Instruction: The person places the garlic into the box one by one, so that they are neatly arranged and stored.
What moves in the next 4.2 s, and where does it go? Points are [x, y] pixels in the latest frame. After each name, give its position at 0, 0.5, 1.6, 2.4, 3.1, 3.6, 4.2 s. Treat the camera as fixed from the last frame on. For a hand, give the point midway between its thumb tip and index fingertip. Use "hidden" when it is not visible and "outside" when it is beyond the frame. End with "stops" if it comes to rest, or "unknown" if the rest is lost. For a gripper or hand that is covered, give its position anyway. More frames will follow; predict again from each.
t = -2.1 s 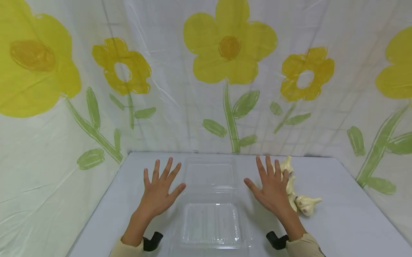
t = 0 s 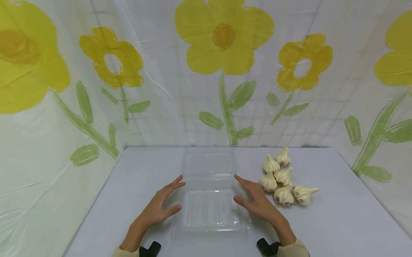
white garlic bulb: [268, 183] [268, 183] [268, 183] [266, 183] [264, 182] [263, 182] [258, 180]
right hand: [233, 187] [240, 179] [268, 177] [264, 180] [262, 181] stops

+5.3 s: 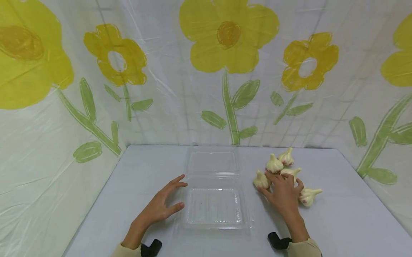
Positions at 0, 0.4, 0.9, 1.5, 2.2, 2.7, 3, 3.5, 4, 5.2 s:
white garlic bulb: [261, 181] [261, 181] [262, 181] [262, 176] [259, 174] [250, 174] [244, 175] [226, 176] [206, 184] [199, 192]
right hand: [260, 181] [259, 181] [261, 181] [260, 176] [257, 174] [250, 175] [244, 176] [225, 177] [203, 183] [195, 192]

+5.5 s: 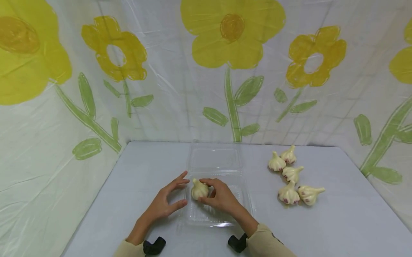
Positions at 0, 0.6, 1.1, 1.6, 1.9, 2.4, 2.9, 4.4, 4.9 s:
right hand: [196, 191] [199, 188] [198, 189] [202, 186] [212, 183] [229, 180] [246, 172] [310, 180] [304, 189]

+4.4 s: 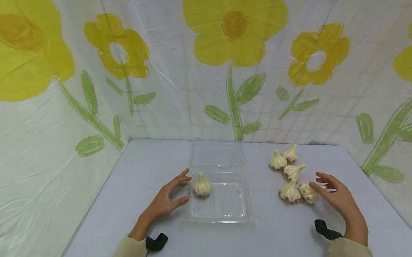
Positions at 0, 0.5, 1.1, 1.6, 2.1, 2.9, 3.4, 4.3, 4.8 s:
white garlic bulb: [309, 193] [310, 192] [309, 187] [311, 184] [312, 179] [310, 172] [306, 170] [275, 169] [264, 169]
right hand: [311, 179] [305, 188] [305, 188] [308, 183] [312, 180] [311, 173] [308, 172] [277, 169] [265, 170]

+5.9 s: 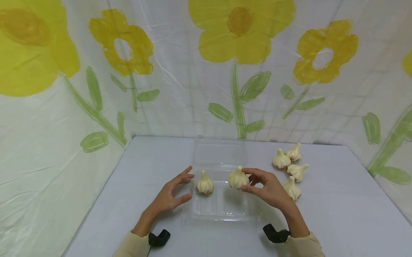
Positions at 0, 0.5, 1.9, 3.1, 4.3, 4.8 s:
white garlic bulb: [238, 179] [226, 188] [206, 204] stops
right hand: [239, 180] [226, 189] [205, 203] [207, 201] [235, 182] [257, 172]

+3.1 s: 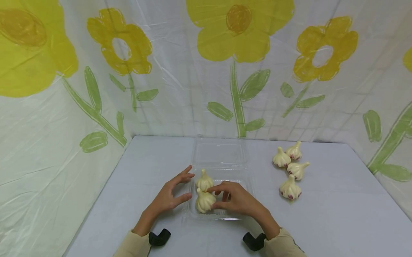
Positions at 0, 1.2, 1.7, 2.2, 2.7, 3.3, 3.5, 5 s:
white garlic bulb: [290, 189] [290, 189] [290, 189] [290, 189] [290, 189] [290, 189] [290, 189] [282, 186]
right hand: [207, 200] [235, 181] [257, 171] [274, 167] [282, 168] [286, 177] [286, 181] [281, 185]

